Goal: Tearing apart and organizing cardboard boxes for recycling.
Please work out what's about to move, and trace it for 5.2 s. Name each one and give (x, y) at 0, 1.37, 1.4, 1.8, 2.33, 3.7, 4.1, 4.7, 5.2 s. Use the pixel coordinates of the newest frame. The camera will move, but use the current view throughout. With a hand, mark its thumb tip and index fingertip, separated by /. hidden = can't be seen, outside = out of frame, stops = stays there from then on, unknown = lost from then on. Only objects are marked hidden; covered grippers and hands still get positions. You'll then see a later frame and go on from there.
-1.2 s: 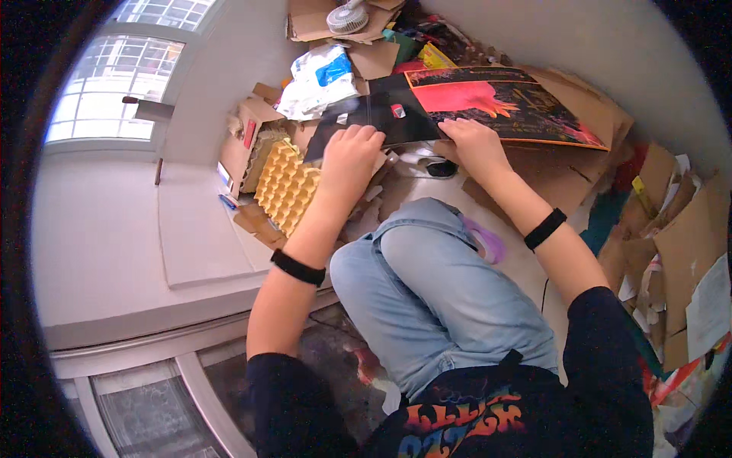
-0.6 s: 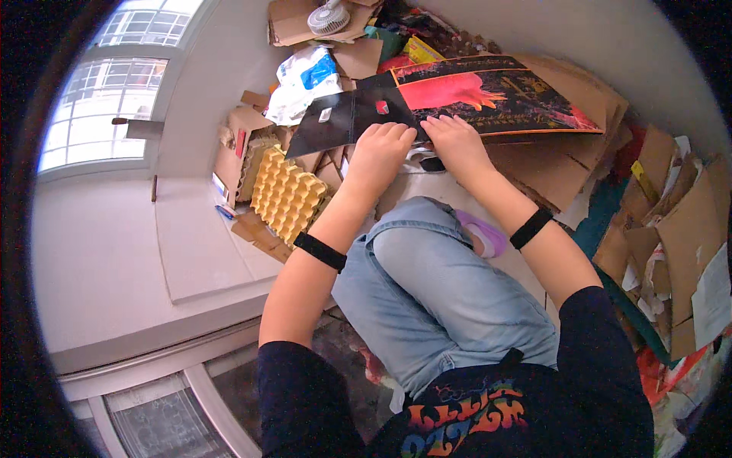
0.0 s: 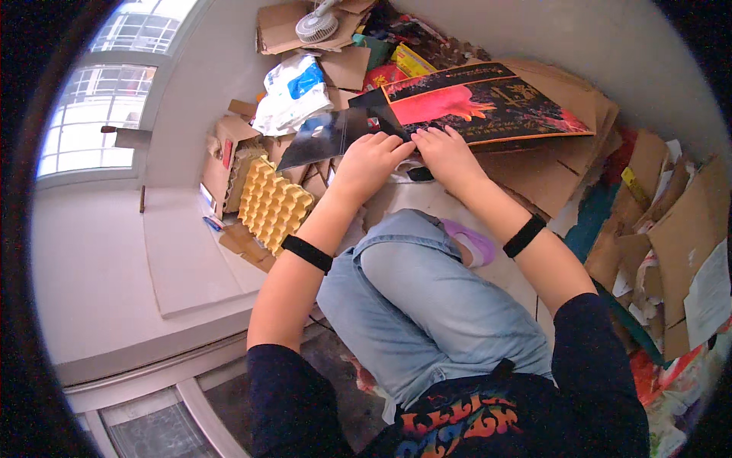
black and pink printed cardboard box: (440, 111) (438, 113) (437, 112) (433, 113) (436, 115) (401, 86) (395, 93) (435, 126) (436, 131)
left hand: (398, 159)/(410, 144) (398, 142)/(400, 136) (399, 143)/(401, 138) (391, 159)/(400, 144) (387, 143)/(394, 137) (305, 172)/(303, 163) (288, 123)/(282, 107) (315, 98)/(314, 91) (304, 93)/(304, 98)
right hand: (425, 154)/(417, 136) (422, 150)/(414, 137) (424, 149)/(416, 136) (426, 158)/(415, 142) (431, 145)/(420, 130) (467, 127)/(439, 109) (501, 116)/(474, 95) (506, 174)/(478, 161) (510, 186)/(481, 174)

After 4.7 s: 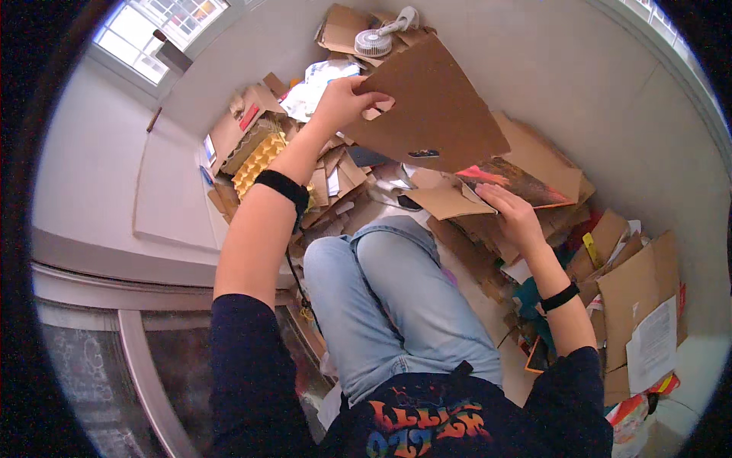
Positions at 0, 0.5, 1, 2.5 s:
black and pink printed cardboard box: (463, 155) (461, 159) (460, 166) (464, 186)
left hand: (382, 99)/(381, 94) (368, 92)/(365, 96) (332, 77)/(326, 82) (469, 62)/(464, 53)
right hand: (499, 207)/(483, 190) (501, 215)/(483, 200) (508, 235)/(493, 221) (509, 77)/(495, 20)

